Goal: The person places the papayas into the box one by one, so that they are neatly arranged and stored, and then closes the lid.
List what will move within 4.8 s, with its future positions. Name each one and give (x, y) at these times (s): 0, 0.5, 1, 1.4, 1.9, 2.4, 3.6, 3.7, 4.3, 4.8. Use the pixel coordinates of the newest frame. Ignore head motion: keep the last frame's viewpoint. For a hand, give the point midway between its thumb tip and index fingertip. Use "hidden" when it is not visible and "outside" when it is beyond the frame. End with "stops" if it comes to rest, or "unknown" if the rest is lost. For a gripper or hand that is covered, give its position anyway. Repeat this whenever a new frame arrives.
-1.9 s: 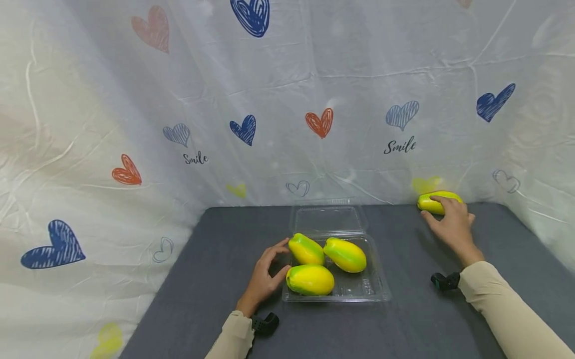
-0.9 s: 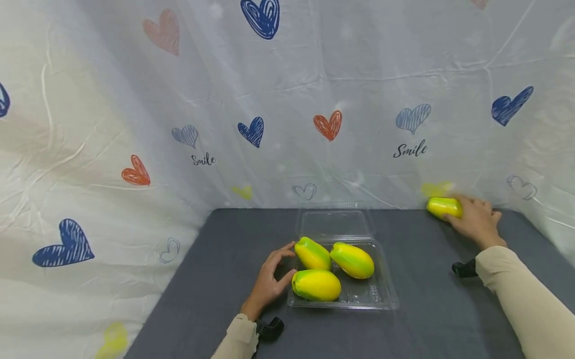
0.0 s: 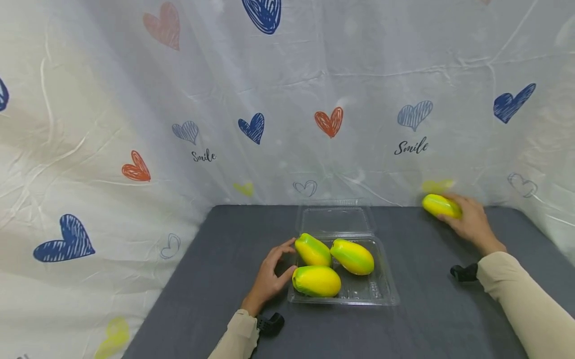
yellow-green papaya: (442, 207) (428, 214) (408, 219) (399, 223) (384, 232) (373, 245) (358, 275) (359, 278) stops
right hand: (440, 205) (427, 211) (408, 216) (397, 220) (383, 228) (371, 242) (354, 276) (355, 277) (358, 271) (377, 231)

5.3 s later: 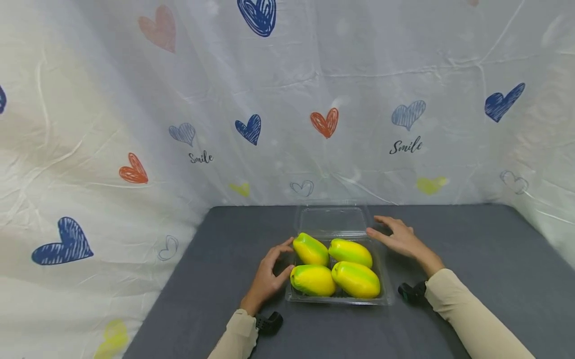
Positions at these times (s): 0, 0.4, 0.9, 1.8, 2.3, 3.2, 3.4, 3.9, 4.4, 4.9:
yellow-green papaya: (356, 279) (356, 279) (356, 279) (356, 279) (356, 279) (356, 279) (356, 279) (356, 279) (356, 279) (355, 266)
left hand: (292, 260) (292, 259) (292, 259) (292, 259) (292, 258) (291, 253) (290, 251) (279, 242) (286, 248) (289, 258)
right hand: (370, 224) (364, 219) (364, 214) (370, 213) (379, 236) (381, 261) (381, 263) (381, 262) (382, 262) (381, 255)

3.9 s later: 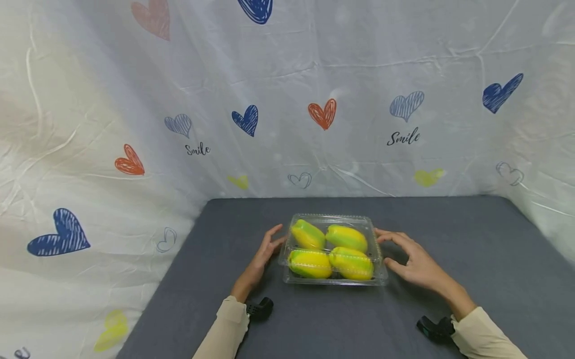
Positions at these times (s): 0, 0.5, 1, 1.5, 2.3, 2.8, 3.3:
yellow-green papaya: (351, 263) (351, 263) (352, 257) (352, 253) (352, 251) stops
clear plastic box with hinged lid: (333, 249) (334, 250) (334, 245) (333, 241) (333, 239) (333, 235) (332, 234)
left hand: (276, 234) (284, 240) (286, 250) (286, 259) (288, 248) (289, 261) (290, 262)
right hand: (377, 253) (378, 253) (378, 246) (376, 249) (375, 246) (375, 265) (375, 267)

